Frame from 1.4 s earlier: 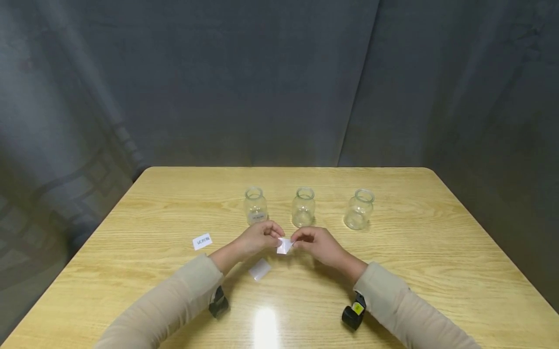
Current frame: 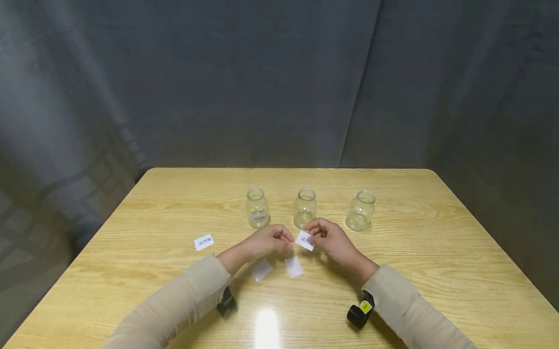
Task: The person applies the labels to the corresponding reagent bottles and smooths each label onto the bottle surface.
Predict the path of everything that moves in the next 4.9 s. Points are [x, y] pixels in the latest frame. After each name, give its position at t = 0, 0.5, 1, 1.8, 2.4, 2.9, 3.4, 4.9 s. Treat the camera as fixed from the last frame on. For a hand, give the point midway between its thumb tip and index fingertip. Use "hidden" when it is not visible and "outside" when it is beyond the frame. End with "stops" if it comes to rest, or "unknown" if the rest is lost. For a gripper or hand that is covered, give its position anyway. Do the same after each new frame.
white printed label: [305, 240] [305, 239] [307, 233] [307, 223] stops
left hand: [294, 248] [300, 241] [302, 235] [303, 226] [303, 223] [302, 221] stops
right hand: [310, 237] [309, 234] [316, 231] [317, 224] [316, 221] stops

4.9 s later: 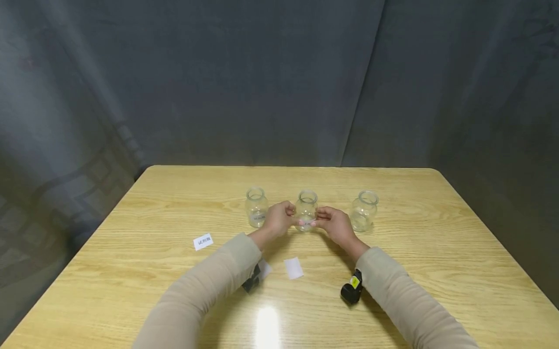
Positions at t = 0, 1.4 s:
left hand: [303, 217] [289, 231]
right hand: [317, 218] [309, 231]

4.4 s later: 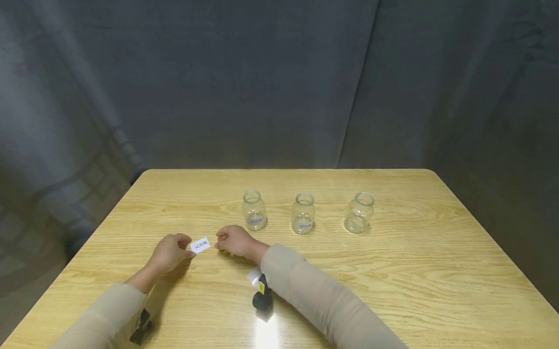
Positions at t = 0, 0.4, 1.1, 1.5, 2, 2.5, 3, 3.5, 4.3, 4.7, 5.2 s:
white printed label: [200, 245] [203, 248] [214, 248] [224, 243] [242, 241] [258, 239] [274, 237] [285, 237] [293, 240] stops
left hand: [191, 251] [197, 255] [208, 246] [217, 242] [235, 239] [253, 237] [269, 235] [278, 234] [286, 239] [287, 238] [291, 238]
right hand: [216, 243] [213, 246] [219, 246] [230, 244] [245, 239] [260, 237] [276, 234] [288, 234] [297, 237] [299, 235] [302, 241]

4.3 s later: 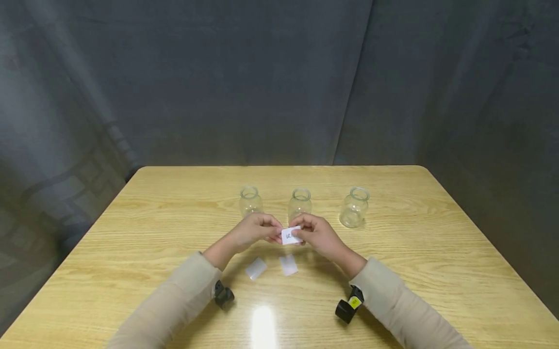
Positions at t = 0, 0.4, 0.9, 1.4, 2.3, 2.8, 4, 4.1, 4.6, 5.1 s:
white printed label: [291, 235] [292, 233] [293, 233] [293, 235] [296, 237] [297, 237] [319, 242] [322, 238] [328, 239] [330, 240]
white label backing paper: hidden hidden hidden hidden [293, 241] [292, 240] [307, 248] [310, 249] [316, 262] [323, 266]
left hand: [284, 234] [285, 233] [288, 233] [295, 237] [292, 237] [291, 236] [308, 247] [309, 248] [320, 256] [328, 241]
right hand: [294, 232] [297, 230] [300, 236] [297, 238] [300, 239] [304, 239] [326, 239] [329, 236] [335, 235] [337, 235]

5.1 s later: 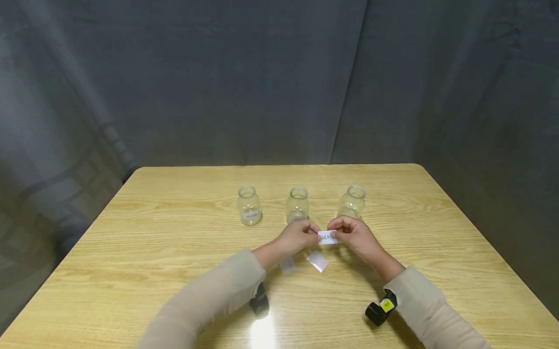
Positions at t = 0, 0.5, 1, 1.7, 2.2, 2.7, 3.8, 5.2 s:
white printed label: [328, 238] [335, 231] [344, 226] [356, 221] [356, 218] stops
left hand: [325, 239] [333, 232] [342, 226] [354, 222] [355, 219] [354, 218] [350, 208] [347, 210]
right hand: [334, 233] [346, 231] [355, 228] [367, 221] [366, 219] [365, 218] [366, 210] [367, 213]

